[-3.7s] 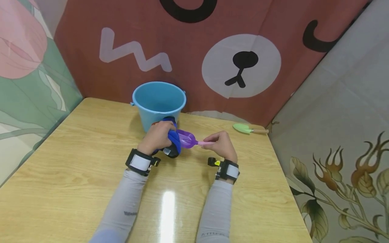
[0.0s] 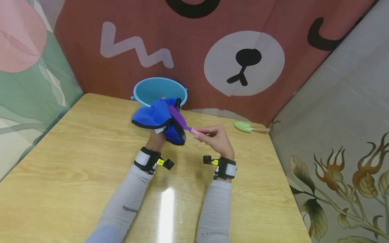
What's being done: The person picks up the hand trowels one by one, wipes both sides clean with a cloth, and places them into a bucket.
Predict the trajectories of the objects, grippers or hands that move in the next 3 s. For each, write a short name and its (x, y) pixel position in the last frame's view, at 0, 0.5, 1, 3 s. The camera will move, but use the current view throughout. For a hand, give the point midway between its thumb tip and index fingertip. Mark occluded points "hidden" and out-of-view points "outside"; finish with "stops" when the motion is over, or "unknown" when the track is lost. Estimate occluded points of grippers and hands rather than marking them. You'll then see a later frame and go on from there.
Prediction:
blue cloth with black trim: (159, 119) (151, 116) (159, 118) (160, 122)
purple trowel with pink handle: (185, 125) (187, 130) (198, 117) (181, 122)
right hand: (196, 133) (200, 136) (210, 127) (194, 130)

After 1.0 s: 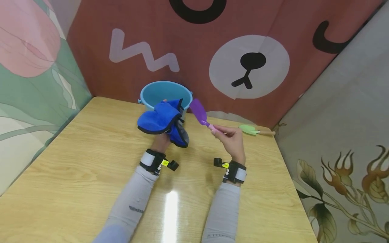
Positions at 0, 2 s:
purple trowel with pink handle: (203, 119) (186, 124)
right hand: (215, 129) (199, 132)

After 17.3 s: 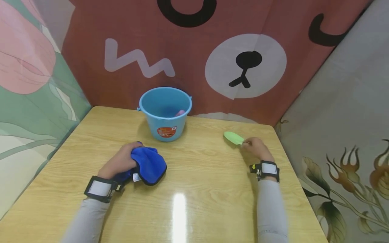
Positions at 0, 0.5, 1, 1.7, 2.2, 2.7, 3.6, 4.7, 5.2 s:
blue cloth with black trim: (146, 165) (166, 159) (170, 148) (181, 153) (181, 154) (178, 152) (174, 149) (166, 138) (173, 140)
green trowel with wooden handle: (241, 142) (213, 147) (197, 152) (194, 149) (194, 148) (192, 150) (197, 149) (197, 146) (194, 146)
left hand: (144, 156) (163, 150) (169, 140) (186, 148) (184, 153) (181, 150) (176, 147) (173, 135) (180, 137)
right hand: (243, 144) (217, 149) (201, 152) (192, 151) (193, 151) (195, 151) (201, 150) (202, 148) (199, 148)

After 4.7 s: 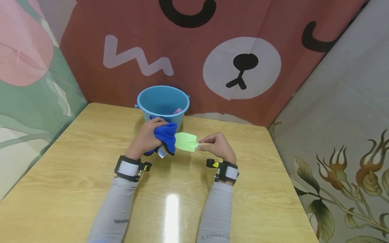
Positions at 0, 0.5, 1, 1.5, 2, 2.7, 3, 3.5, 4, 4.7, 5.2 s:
blue cloth with black trim: (164, 135) (171, 137) (180, 143) (179, 145) (174, 143) (168, 141) (163, 140) (163, 137) (171, 137) (181, 143) (181, 143)
left hand: (170, 132) (177, 135) (185, 141) (184, 143) (178, 140) (171, 136) (167, 136) (167, 133) (176, 134) (183, 138) (182, 141)

